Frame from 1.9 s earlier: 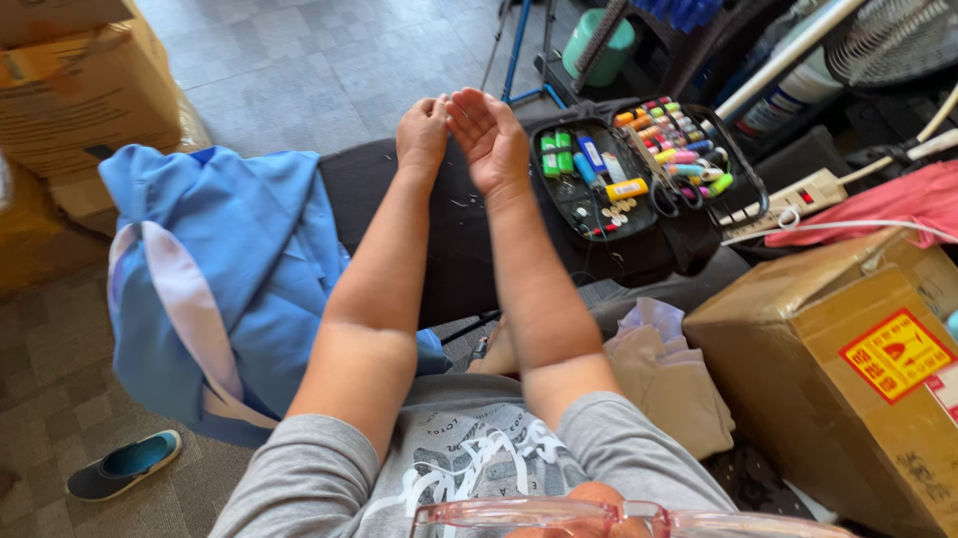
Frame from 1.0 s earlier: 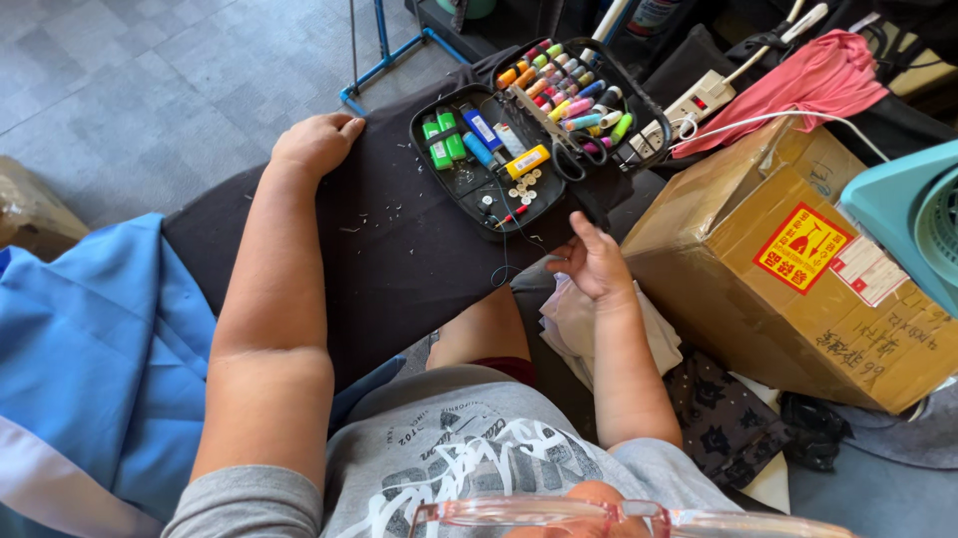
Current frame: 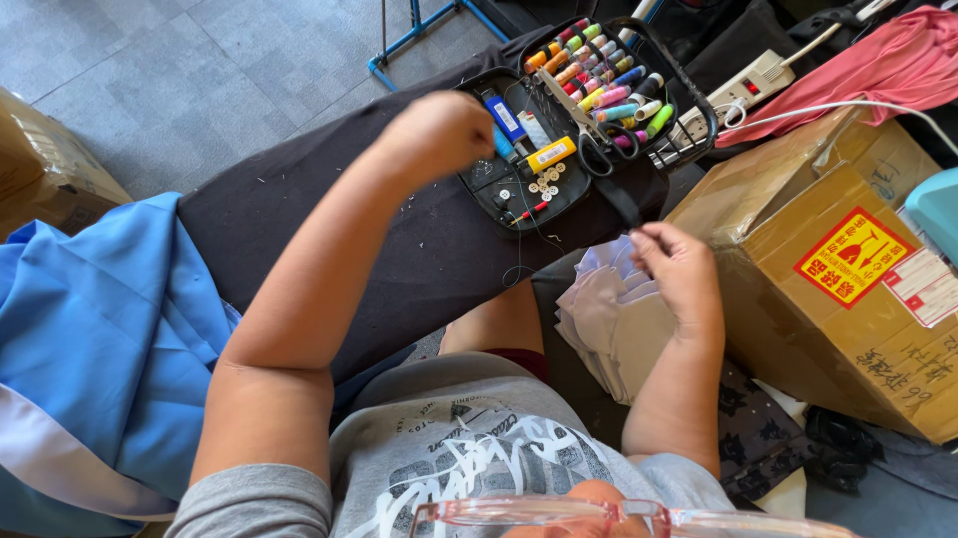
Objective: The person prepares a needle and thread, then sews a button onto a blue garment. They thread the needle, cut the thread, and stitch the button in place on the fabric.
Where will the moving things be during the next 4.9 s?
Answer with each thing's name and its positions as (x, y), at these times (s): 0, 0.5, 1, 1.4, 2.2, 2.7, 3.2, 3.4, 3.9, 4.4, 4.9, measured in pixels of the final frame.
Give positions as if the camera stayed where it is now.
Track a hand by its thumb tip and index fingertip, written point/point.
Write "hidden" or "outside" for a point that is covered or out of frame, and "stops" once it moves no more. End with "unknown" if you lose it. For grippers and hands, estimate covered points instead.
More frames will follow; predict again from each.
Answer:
length of blue thread: (518, 266) (518, 266) (522, 247) (516, 252) (513, 256) (520, 263) (492, 249) (466, 238) (463, 241) (455, 236) (452, 236)
sewing needle: hidden hidden hidden hidden (456, 198) (413, 209) (441, 216) (447, 235) (446, 236) stops
left hand: (478, 147)/(483, 144) (503, 188)/(500, 184) (485, 172)/(484, 168) (483, 181)/(485, 165) (439, 192)/(440, 191) (400, 200)/(399, 203) (430, 231)/(437, 207) (437, 241)/(444, 222) (436, 242)/(442, 234) (437, 241)/(443, 234) (433, 250)/(435, 239)
right hand: (634, 234)/(633, 230) (579, 194)/(582, 191) (525, 184)/(526, 169) (506, 183)/(508, 178) (502, 195)/(500, 186) (510, 219)/(520, 217) (477, 229)/(479, 225) (464, 234)/(462, 228) (456, 244)/(458, 237) (448, 245)/(449, 234) (443, 238)/(445, 234)

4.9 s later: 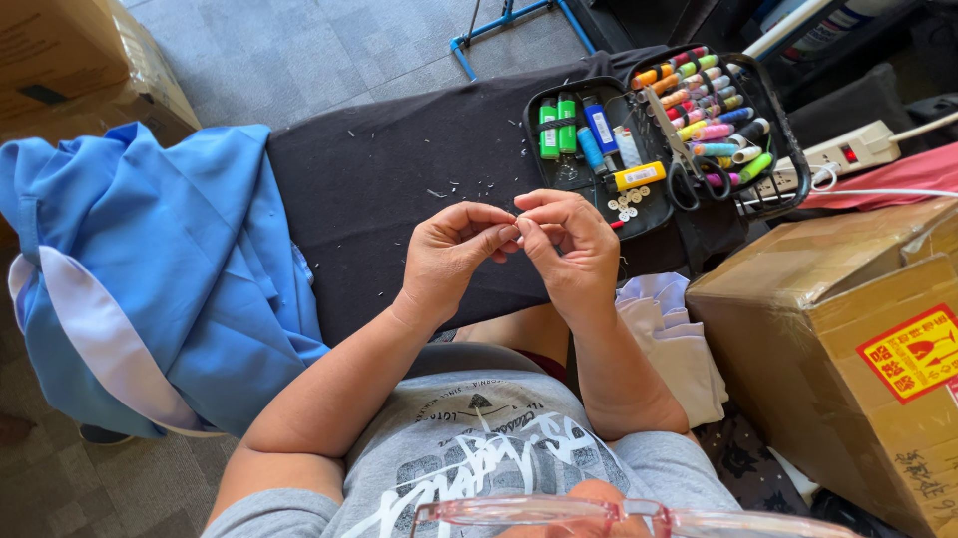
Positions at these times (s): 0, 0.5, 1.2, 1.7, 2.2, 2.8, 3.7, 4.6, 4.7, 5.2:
length of blue thread: (519, 221) (511, 226) (510, 229) (510, 229) (510, 229) (510, 230) (514, 239) stops
sewing needle: (516, 218) (509, 225) (508, 227) (508, 227) (509, 228) (508, 229) (512, 239) stops
left hand: (507, 231)/(510, 220) (500, 234)/(507, 224) (503, 240)/(508, 230) (504, 242)/(509, 232) (503, 242)/(508, 232) (504, 244)/(510, 235) (503, 249)/(509, 240) (509, 255)/(516, 247) (510, 258)/(516, 250) (497, 250)/(501, 237)
right hand: (525, 221)/(528, 217) (515, 229)/(516, 227) (511, 234)/(513, 232) (513, 234)/(514, 232) (514, 235)/(513, 233) (514, 237)/(516, 233) (516, 246)/(519, 244) (519, 251)/(523, 246) (518, 252)/(523, 247) (514, 248)/(519, 240)

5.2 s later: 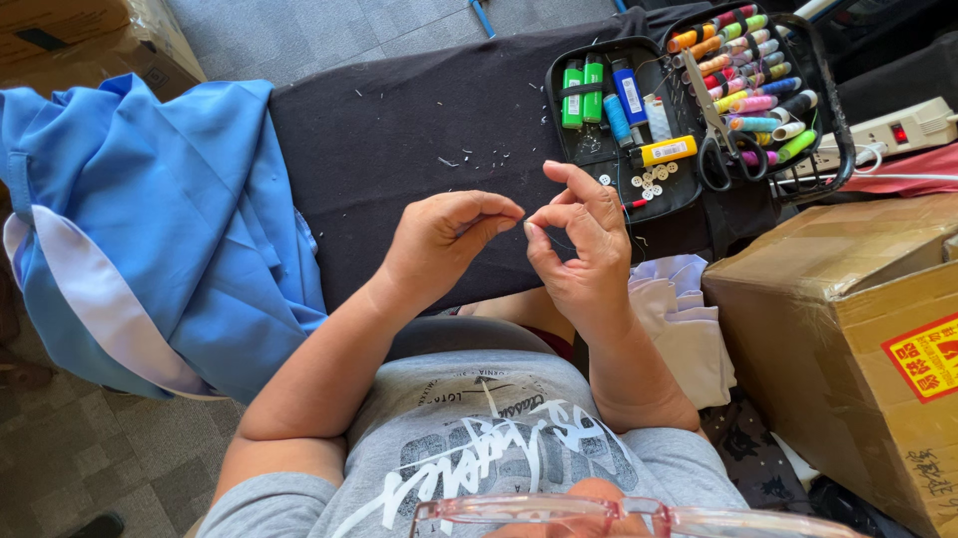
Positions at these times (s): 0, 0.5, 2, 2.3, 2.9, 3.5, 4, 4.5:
length of blue thread: (525, 220) (521, 221) (499, 58) (473, 65) (422, 68) (590, 74) (589, 77) (472, 78)
sewing needle: (527, 221) (521, 221) (696, 26) (704, 26) (635, 64) (617, 63) (658, 52) (647, 57)
left hand: (510, 229)/(515, 214) (509, 227)/(513, 216) (351, 96)/(354, 89) (295, 97)/(293, 85) (90, 72)/(71, 59) (588, 85)/(557, 51) (552, 86)/(549, 88) (348, 81)/(355, 81)
right hand: (529, 228)/(536, 220) (523, 228)/(530, 222) (715, 24)/(721, 5) (717, 20)/(725, 14) (649, 56)/(652, 52) (630, 51)/(631, 44) (673, 47)/(676, 39) (663, 48)/(667, 39)

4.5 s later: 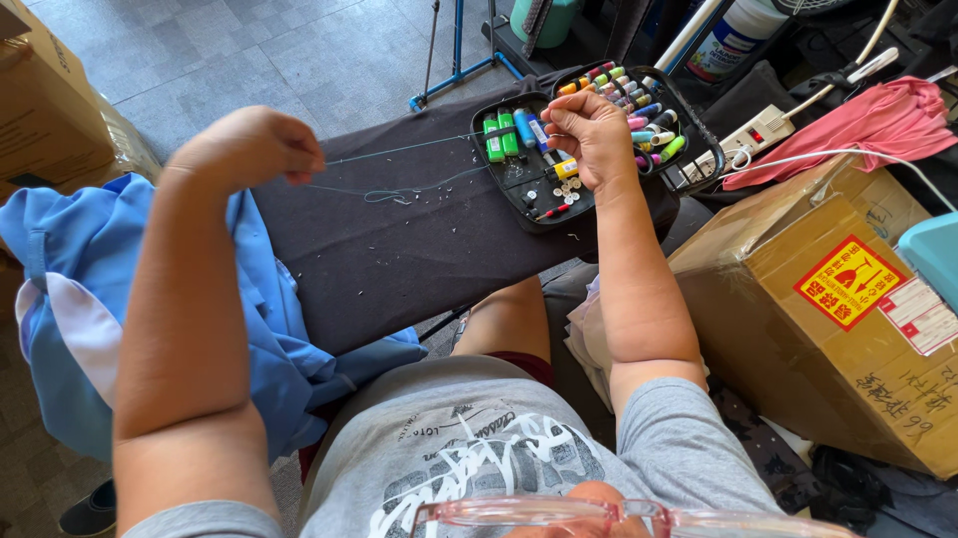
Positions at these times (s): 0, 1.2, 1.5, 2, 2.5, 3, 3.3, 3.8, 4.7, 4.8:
blue thread spool: (524, 129) (524, 129) (524, 129) (524, 129) (524, 129) (496, 148) (494, 143) (507, 154) stops
length of blue thread: (412, 149) (411, 197) (344, 199) (348, 195) (447, 190) (439, 193) (437, 193) (435, 198) (347, 199) (340, 199)
sewing needle: (545, 117) (545, 119) (546, 120) (550, 117) (549, 122) (576, 119) (576, 123) (563, 141) (594, 125) (602, 124)
left hand: (311, 164)/(318, 164) (412, 114)/(418, 90) (541, 137)/(543, 114) (544, 130)/(540, 120) (501, 92)/(501, 95) (455, 108)/(455, 106) (443, 115)/(444, 110) (424, 122)/(441, 99) (563, 159)/(567, 141) (559, 156)/(566, 135)
right hand: (554, 109)/(555, 102) (555, 114)/(555, 110) (561, 117)/(562, 112) (560, 114)/(562, 109) (557, 122)/(561, 116) (588, 119)/(593, 114) (592, 121)/(595, 117) (579, 146)/(582, 143) (609, 118)/(603, 114) (618, 116)/(614, 113)

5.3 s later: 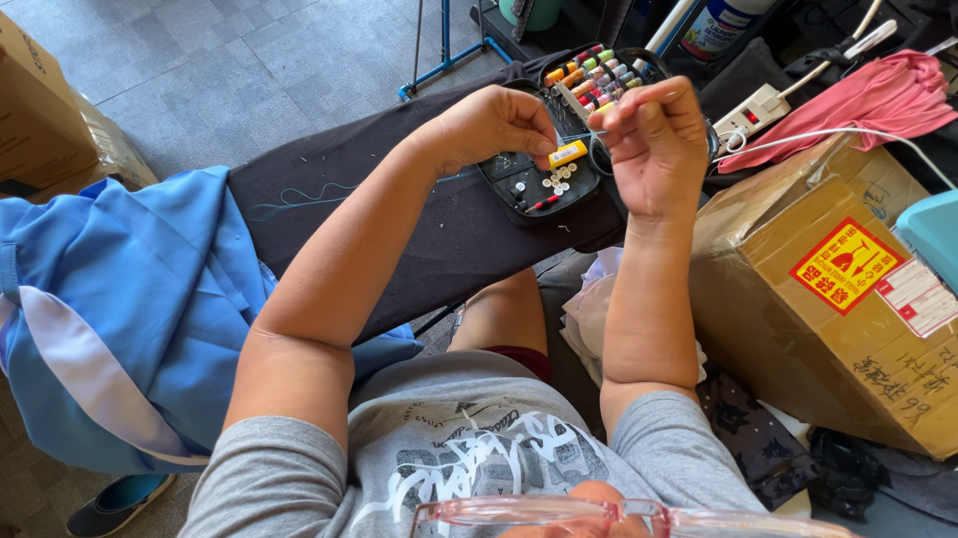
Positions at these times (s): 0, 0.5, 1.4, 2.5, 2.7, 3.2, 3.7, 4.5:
length of blue thread: (314, 199) (329, 199) (332, 196) (457, 179) (602, 182) (678, 185) (654, 165) (659, 189)
sewing needle: (621, 120) (656, 113) (698, 112) hidden hidden hidden hidden hidden
left hand: (551, 150)/(554, 145) (558, 163)/(561, 160) (545, 146)/(548, 158) (551, 145)/(546, 157) (532, 137)/(532, 150) (514, 132)/(515, 142) (546, 148)/(541, 159) (514, 130)/(515, 137)
right hand: (653, 105)/(646, 102) (691, 106)/(689, 103) (723, 109)/(726, 111) (568, 146)/(574, 143) (614, 129)/(618, 132) (718, 119)/(718, 129) (547, 158)/(551, 142) (755, 158)/(749, 166)

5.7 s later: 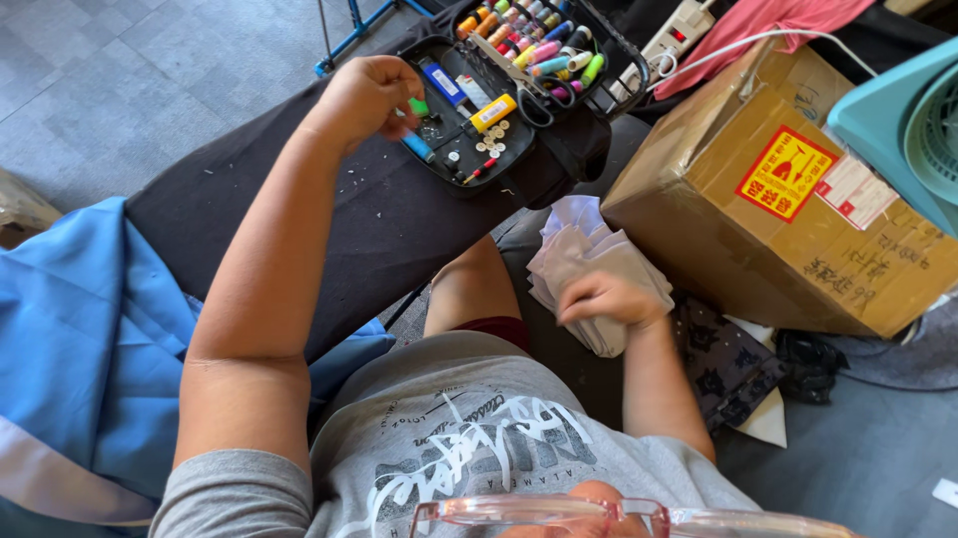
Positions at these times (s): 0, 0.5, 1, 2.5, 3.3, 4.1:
black-handled scissors: (519, 79) (519, 79) (519, 79) (519, 79) (519, 79) (520, 56)
length of blue thread: (486, 224) (450, 199) (437, 216) (404, 207) (402, 215) (411, 223)
left hand: (414, 86)/(420, 94) (414, 75)/(424, 89) (408, 118)/(402, 104) (385, 138)/(390, 89) (362, 128)/(404, 98) (390, 184)/(410, 97)
right hand: (566, 319)/(566, 321) (479, 322)/(483, 321) (518, 209)/(518, 200) (405, 144)/(406, 140) (534, 94)/(536, 64) (547, 99)/(552, 70)

